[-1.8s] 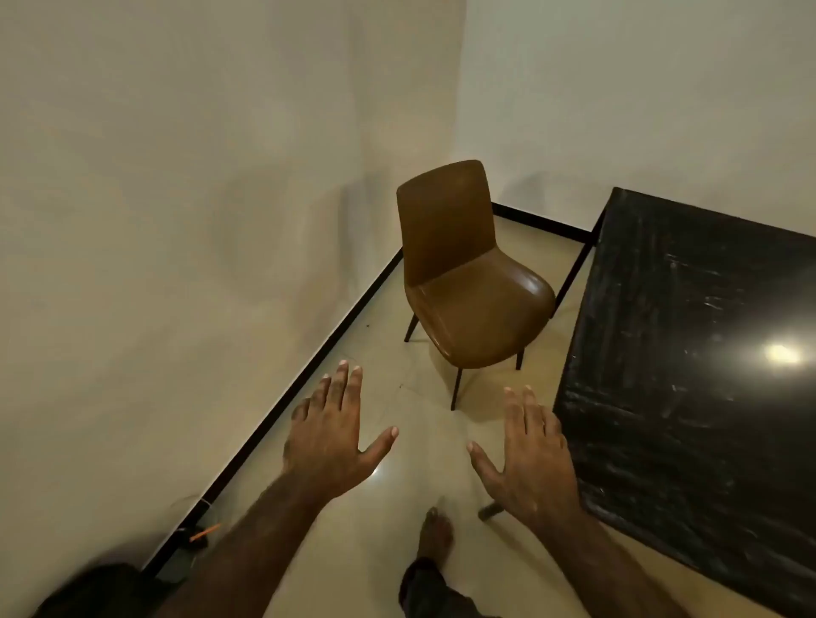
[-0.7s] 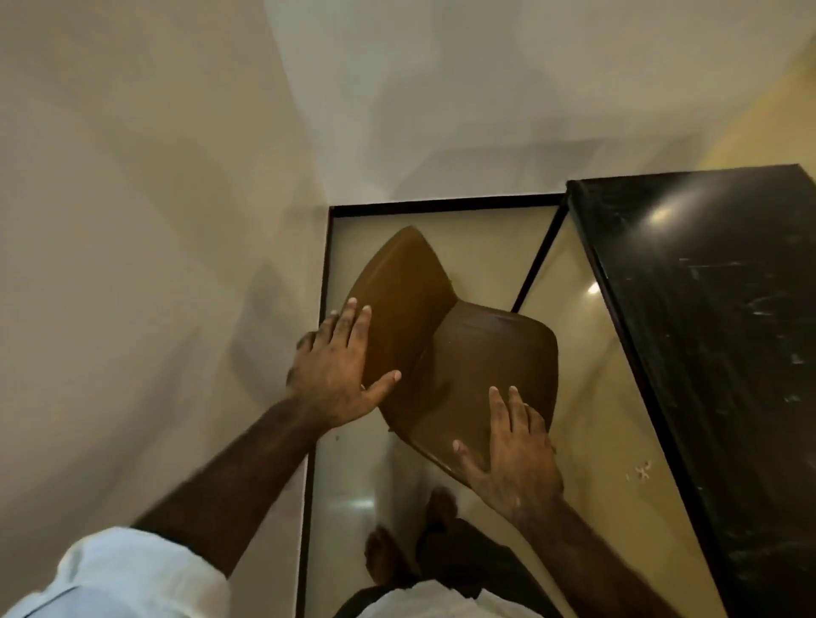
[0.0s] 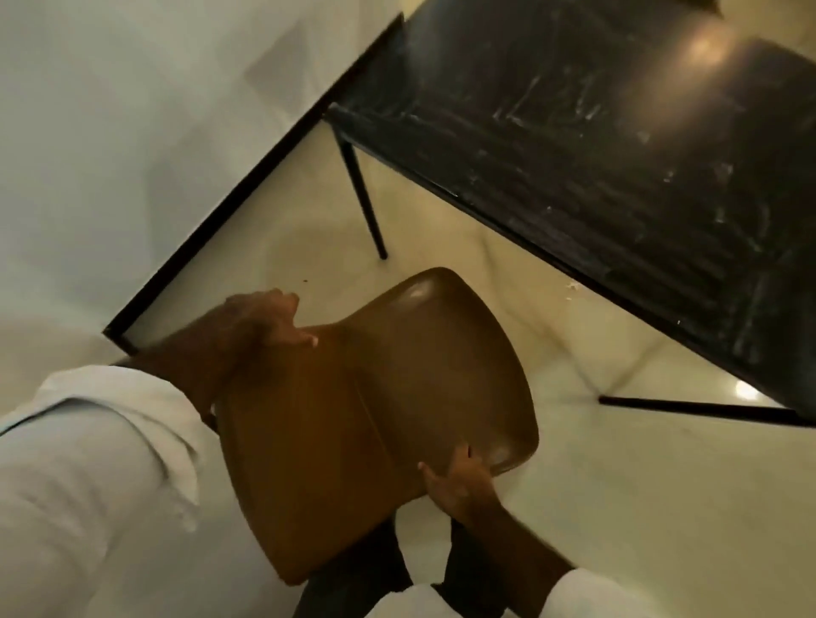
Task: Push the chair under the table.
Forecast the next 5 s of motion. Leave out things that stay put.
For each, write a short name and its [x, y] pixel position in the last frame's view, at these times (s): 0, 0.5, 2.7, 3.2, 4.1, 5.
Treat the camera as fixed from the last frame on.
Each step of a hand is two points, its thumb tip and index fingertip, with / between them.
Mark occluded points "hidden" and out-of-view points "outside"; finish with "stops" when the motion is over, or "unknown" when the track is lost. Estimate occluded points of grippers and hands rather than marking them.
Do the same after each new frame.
brown chair with black legs: [370, 414] [370, 411] [515, 316] [576, 294] hidden hidden
left hand: [319, 338]/[291, 297] [316, 354]/[308, 349] [453, 272]/[436, 280] [636, 378]/[627, 337] outside outside
right hand: [419, 463]/[461, 446] [398, 469]/[401, 488] [593, 339]/[590, 356] [712, 493]/[740, 495] outside outside

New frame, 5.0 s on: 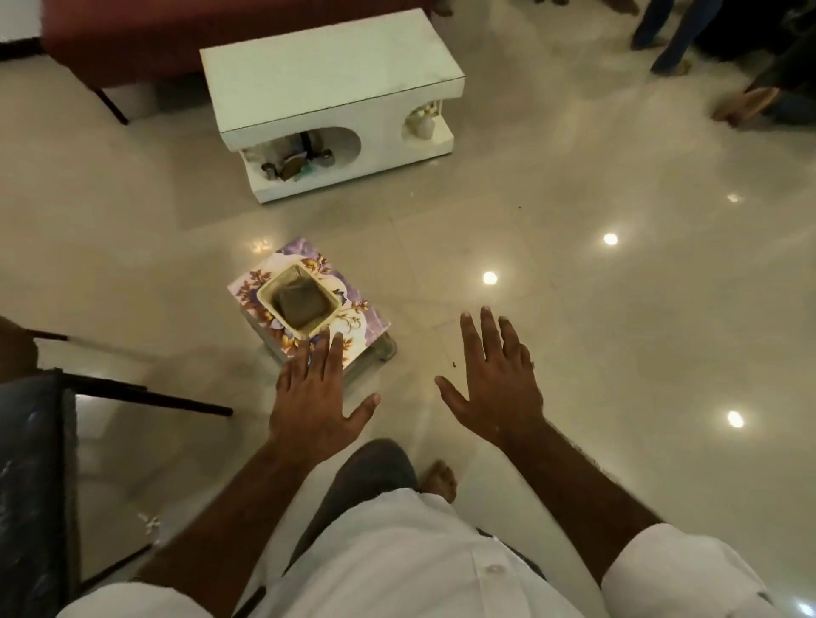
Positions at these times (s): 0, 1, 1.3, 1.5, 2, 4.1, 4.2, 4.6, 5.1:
brown chair with black legs: [15, 349] [15, 349] [15, 349] [15, 349] [15, 349] outside outside outside outside
left hand: [380, 392]/[336, 330] [311, 119]/[262, 138] [258, 97]/[203, 113] [193, 91]/[142, 115] [11, 85]/outside outside outside unknown
right hand: [436, 376]/[471, 316] [329, 95]/[314, 59] [267, 71]/[240, 41] [198, 64]/[162, 34] [9, 67]/outside outside outside unknown

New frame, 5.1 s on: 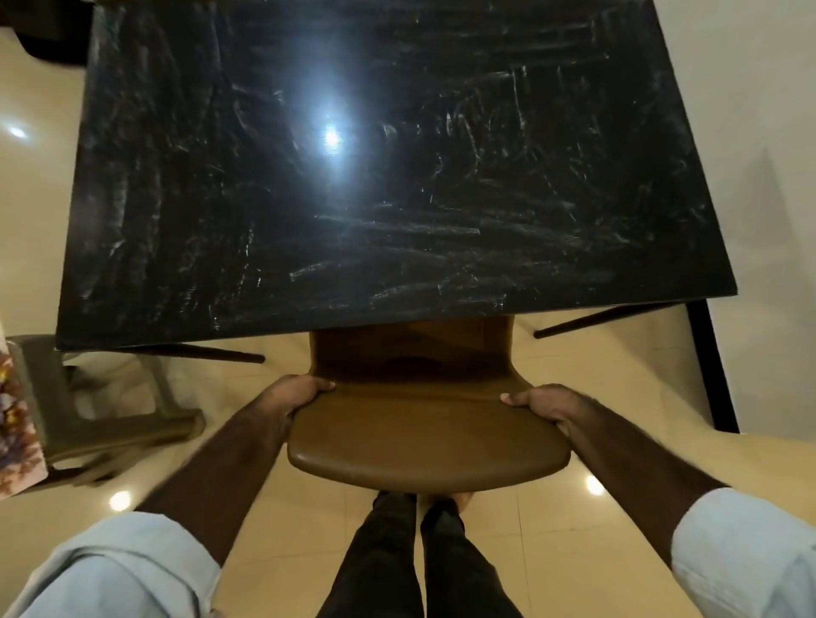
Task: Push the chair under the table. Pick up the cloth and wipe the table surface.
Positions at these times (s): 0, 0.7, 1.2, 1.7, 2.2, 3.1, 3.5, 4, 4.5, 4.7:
brown chair with black legs: [423, 405] [417, 412] [419, 409] [416, 400] [413, 390] [298, 384] stops
left hand: [339, 387]/[333, 392] [326, 398]/[321, 407] [329, 396]/[323, 405] [349, 396]/[331, 377] [388, 493]/[362, 441] outside outside outside outside outside
right hand: [497, 401]/[517, 412] [486, 401]/[504, 412] [488, 401]/[507, 411] [481, 401]/[504, 379] [480, 484]/[503, 433] outside/[168, 577] outside outside outside outside

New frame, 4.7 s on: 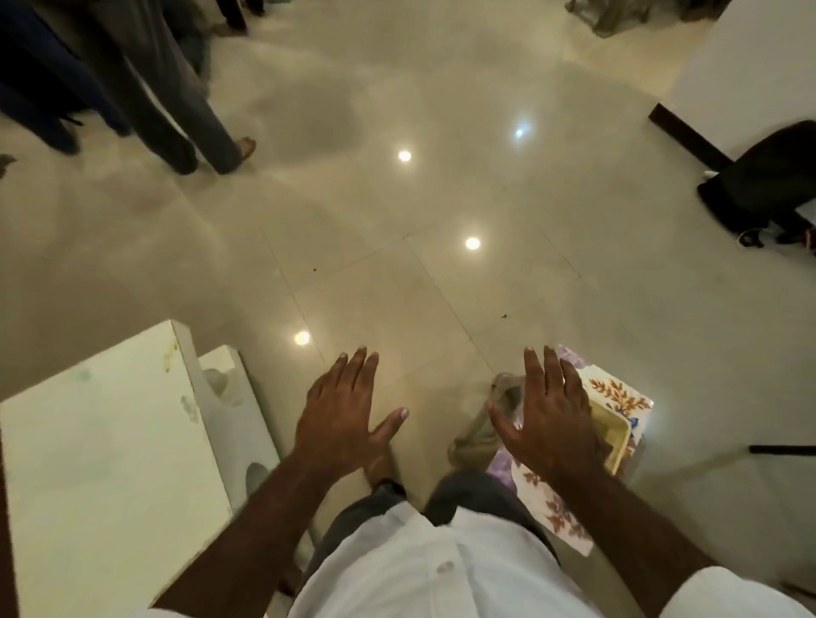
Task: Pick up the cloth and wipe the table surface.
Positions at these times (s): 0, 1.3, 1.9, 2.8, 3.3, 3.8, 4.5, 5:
folded grey-brown cloth: [584, 446] [584, 446] [584, 446] [584, 446] [584, 446] [580, 452] [773, 504] outside
left hand: [405, 407]/[372, 350] [814, 132]/outside outside outside [728, 429]/[706, 480] [662, 448]/[654, 491] outside outside
right hand: [489, 400]/[531, 351] outside outside outside/[783, 445] [658, 442]/[626, 429] [615, 439]/[607, 437] [803, 493]/[795, 523] outside

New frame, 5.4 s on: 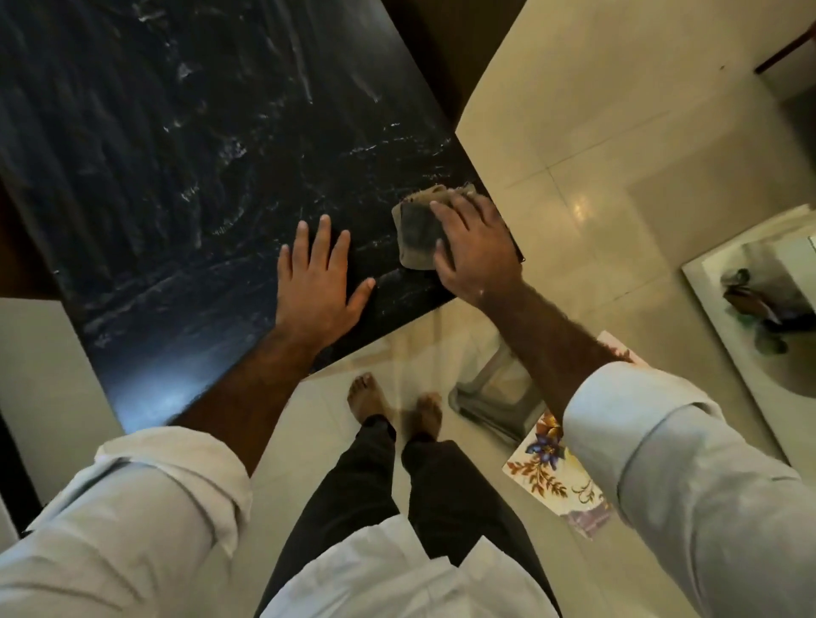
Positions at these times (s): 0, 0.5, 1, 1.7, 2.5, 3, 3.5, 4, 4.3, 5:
folded grey-brown cloth: [433, 229] [453, 247] [450, 259] [446, 266] [433, 274] [376, 256] [366, 234] [376, 269] [307, 282] [273, 319]
left hand: [371, 279]/[341, 231] [370, 259]/[341, 216] [368, 257]/[340, 214] [363, 255]/[341, 214] [315, 261]/[288, 222] [279, 278]/[242, 241] [276, 279]/[241, 242] [239, 304]/[213, 263] [228, 309]/[207, 265] [194, 317]/[170, 277]
right hand: [437, 244]/[443, 202] [435, 254]/[444, 204] [418, 267]/[432, 218] [412, 277]/[430, 226] [399, 287]/[414, 236] [331, 270]/[345, 219] [317, 245]/[340, 196] [323, 279]/[349, 229] [253, 302]/[254, 245] [220, 344]/[220, 286]

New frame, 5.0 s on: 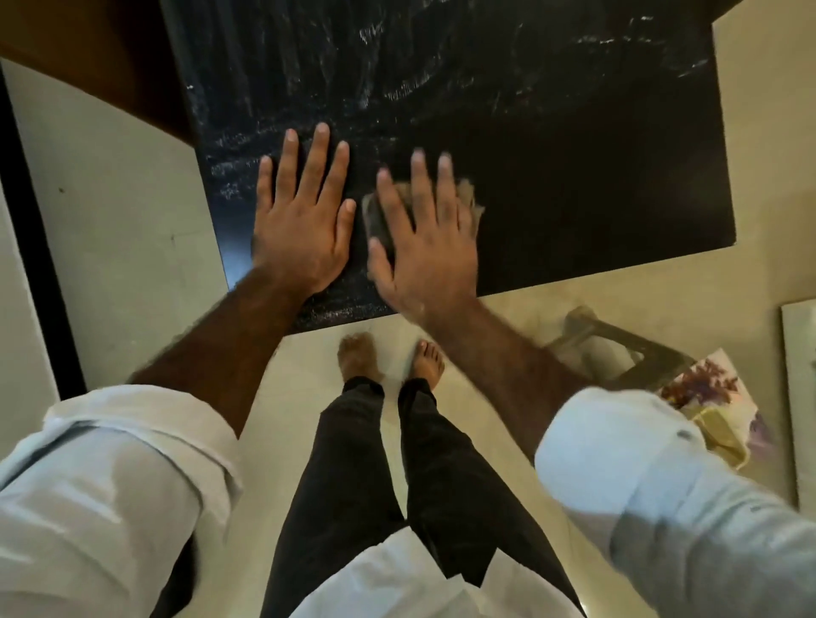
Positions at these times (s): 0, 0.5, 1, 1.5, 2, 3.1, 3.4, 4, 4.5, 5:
folded grey-brown cloth: [421, 227] [446, 182] [391, 230] [404, 188] [299, 179] [327, 298] [306, 230] [229, 179] [225, 173] [306, 197]
left hand: [350, 195]/[334, 135] [339, 188]/[324, 129] [413, 221]/[382, 152] [454, 192]/[437, 125] [351, 155]/[313, 91] [369, 302]/[349, 246] [357, 223]/[326, 163] [273, 163]/[228, 105] [268, 156]/[232, 93] [352, 198]/[326, 132]
right hand: [372, 237]/[392, 166] [394, 180]/[432, 114] [505, 154]/[535, 109] [498, 170]/[529, 126] [499, 172]/[529, 140] [512, 175]/[527, 144] stops

